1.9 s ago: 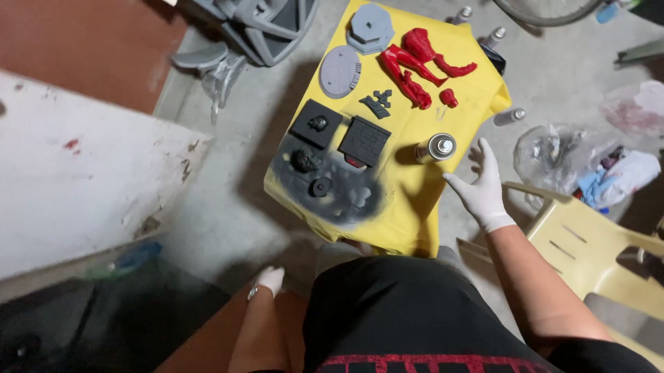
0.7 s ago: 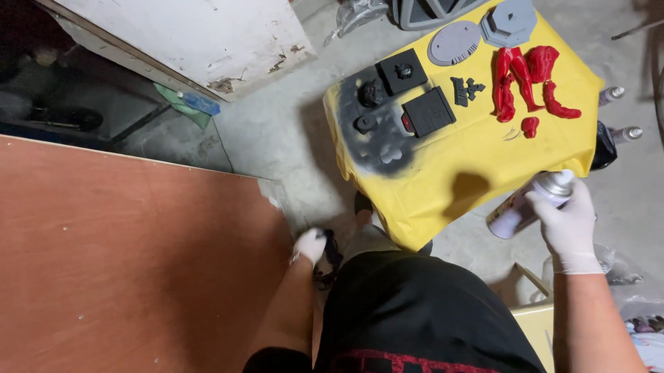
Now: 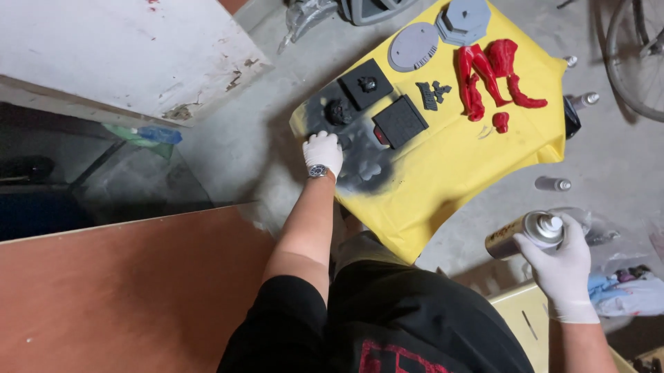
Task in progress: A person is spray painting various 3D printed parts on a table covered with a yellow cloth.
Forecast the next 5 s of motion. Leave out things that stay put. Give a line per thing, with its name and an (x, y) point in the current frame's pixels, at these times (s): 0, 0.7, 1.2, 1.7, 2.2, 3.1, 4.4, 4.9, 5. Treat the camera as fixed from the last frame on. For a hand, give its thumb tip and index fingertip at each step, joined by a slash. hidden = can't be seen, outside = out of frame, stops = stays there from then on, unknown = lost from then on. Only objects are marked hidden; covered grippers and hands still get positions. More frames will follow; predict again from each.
spray paint can: (522, 235) (523, 228) (520, 225) (520, 227) (515, 227) (503, 219) (534, 249) (533, 265) (532, 268)
black sculpted figure torso: (338, 112) (338, 112) (338, 112) (338, 112) (337, 116) (335, 111) (431, 163) (464, 159) (464, 160)
left hand: (338, 144)/(335, 144) (335, 148)/(337, 144) (339, 148)/(335, 141) (357, 134)/(351, 89) (344, 133)/(327, 93) (324, 119)/(308, 86) (429, 174)/(419, 142) (470, 147)/(448, 143) (472, 143)/(447, 140)
right hand: (521, 235)/(550, 216) (521, 230)/(550, 211) (519, 229)/(548, 209) (517, 232)/(549, 212) (511, 232)/(541, 213) (501, 224)/(525, 204) (526, 252)/(549, 237) (525, 267)/(554, 252) (524, 271)/(552, 257)

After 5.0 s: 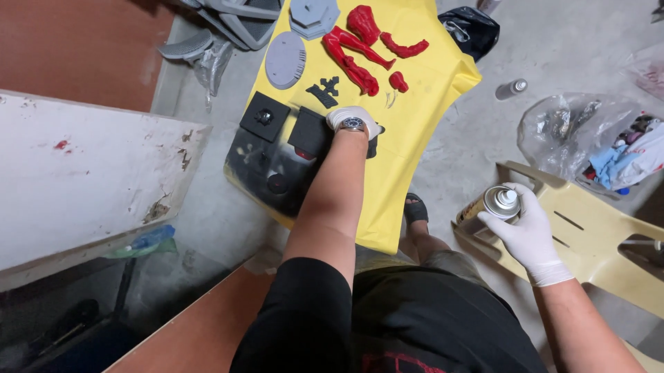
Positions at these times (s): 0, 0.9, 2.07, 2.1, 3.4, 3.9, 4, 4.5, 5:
spray paint can: (488, 209) (483, 214) (456, 173) (456, 173) (467, 185) (460, 188) (459, 188) (462, 192) (484, 212)
black sculpted figure torso: (371, 144) (367, 139) (327, 162) (327, 160) (335, 136) (331, 145) (331, 147) (363, 149) (370, 127)
left hand: (380, 118)/(361, 126) (351, 133)/(372, 126) (344, 169)/(326, 135) (343, 170)/(327, 134) (343, 144)/(340, 125) (326, 141)/(340, 142) (326, 143)/(340, 143) (360, 157)/(354, 142) (361, 117)/(373, 109)
right hand: (482, 216)/(502, 188) (478, 218)/(500, 195) (452, 178)/(463, 146) (453, 178)/(464, 147) (462, 189)/(478, 160) (455, 192)/(469, 163) (454, 192)/(467, 163) (454, 199)/(473, 163) (477, 219)/(502, 186)

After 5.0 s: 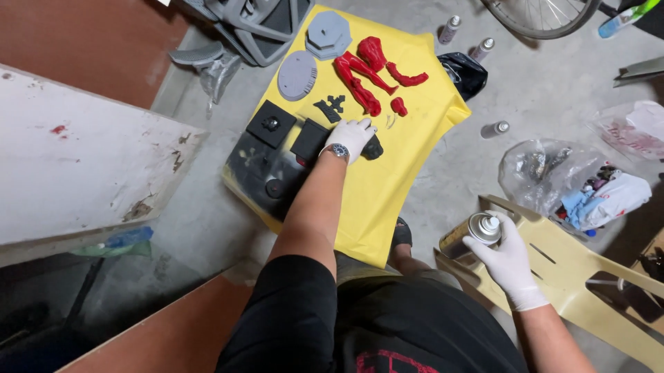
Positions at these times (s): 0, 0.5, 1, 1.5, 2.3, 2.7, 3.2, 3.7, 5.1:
spray paint can: (470, 234) (449, 211) (412, 204) (424, 200) (387, 194) (405, 196) (410, 194) (404, 191) (398, 198)
small round black figure part with red socket: (274, 188) (274, 188) (274, 188) (249, 193) (240, 220) (253, 212) (267, 212) (263, 196) (261, 175)
left hand: (363, 138)/(374, 132) (335, 185)/(331, 170) (284, 201)/(272, 176) (284, 185)/(286, 176) (263, 218)/(246, 194) (267, 219)/(246, 190) (276, 219)/(253, 187) (267, 206)/(254, 185) (265, 178)/(261, 166)
right hand: (463, 240)/(487, 212) (448, 217)/(460, 193) (412, 212)/(417, 184) (417, 210)/(422, 175) (387, 202)/(387, 169) (404, 207)/(408, 168) (406, 207)/(410, 169) (403, 203)/(410, 164) (397, 207)/(409, 175)

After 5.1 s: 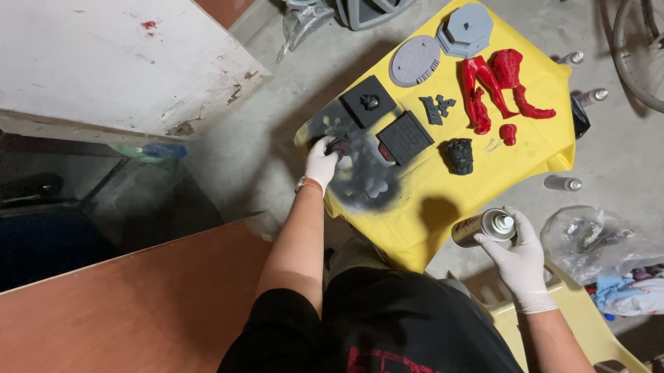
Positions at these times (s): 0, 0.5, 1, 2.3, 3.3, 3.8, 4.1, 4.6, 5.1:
spray paint can: (482, 228) (484, 233) (483, 235) (480, 240) (452, 224) (438, 249) (437, 249) (438, 235) (356, 203)
left hand: (339, 151)/(337, 137) (332, 158)/(338, 137) (350, 161)/(329, 146) (331, 163)/(325, 134) (434, 255)/(429, 211) (438, 281)/(435, 248) (428, 275)/(423, 236) (327, 255)/(321, 236) (298, 312)/(297, 307)
right hand: (479, 237)/(504, 210) (481, 242)/(503, 215) (482, 245)/(504, 217) (477, 250)/(497, 222) (460, 237)/(483, 192) (425, 262)/(455, 220) (431, 256)/(451, 234) (421, 211)/(444, 175) (339, 188)/(343, 160)

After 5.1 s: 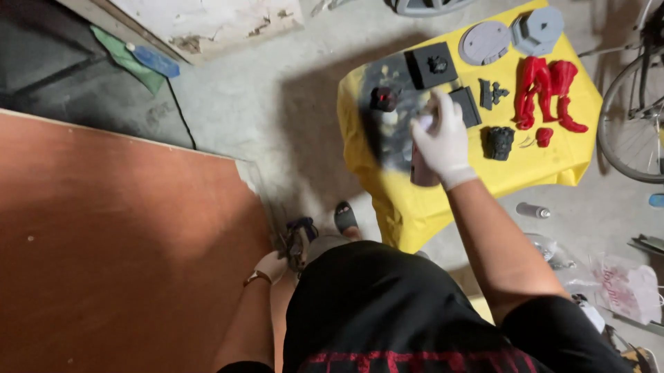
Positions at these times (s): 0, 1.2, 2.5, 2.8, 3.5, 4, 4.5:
spray paint can: (425, 145) (426, 149) (410, 162) (421, 134) (424, 136) (451, 206) (507, 241)
left hand: (291, 259)/(287, 256) (300, 249)/(294, 246) (289, 250)/(288, 253) (289, 250)/(286, 252) (290, 249)/(287, 248) (302, 236)/(298, 232) (349, 160)/(340, 156)
right hand: (412, 126)/(432, 96) (411, 134)/(426, 108) (393, 147)/(404, 122) (406, 117)/(422, 88) (410, 120)/(422, 96) (435, 189)/(458, 161) (498, 224)/(526, 200)

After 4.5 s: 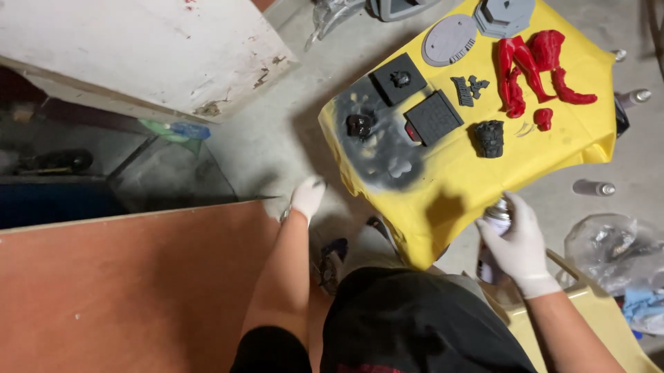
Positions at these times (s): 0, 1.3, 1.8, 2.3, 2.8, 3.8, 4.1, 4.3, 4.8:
spray paint can: (493, 240) (510, 243) (510, 240) (468, 220) (407, 185) (376, 163) (376, 157) (377, 158) (382, 151)
small round black figure part with red socket: (359, 125) (356, 125) (360, 123) (362, 118) (359, 121) (362, 112) (361, 113) (360, 111) (359, 108)
left hand: (327, 185)/(323, 181) (347, 124)/(342, 124) (349, 118)/(348, 118) (352, 105)/(356, 110) (352, 112)/(352, 110) (348, 107)/(347, 104) (348, 107)/(346, 102) stops
right hand: (479, 223)/(507, 192) (508, 220)/(549, 204) (507, 219)/(545, 200) (461, 204)/(492, 180) (393, 171)/(416, 145) (361, 154)/(380, 123) (361, 147)/(378, 119) (362, 150)/(379, 119) (366, 144)/(386, 110)

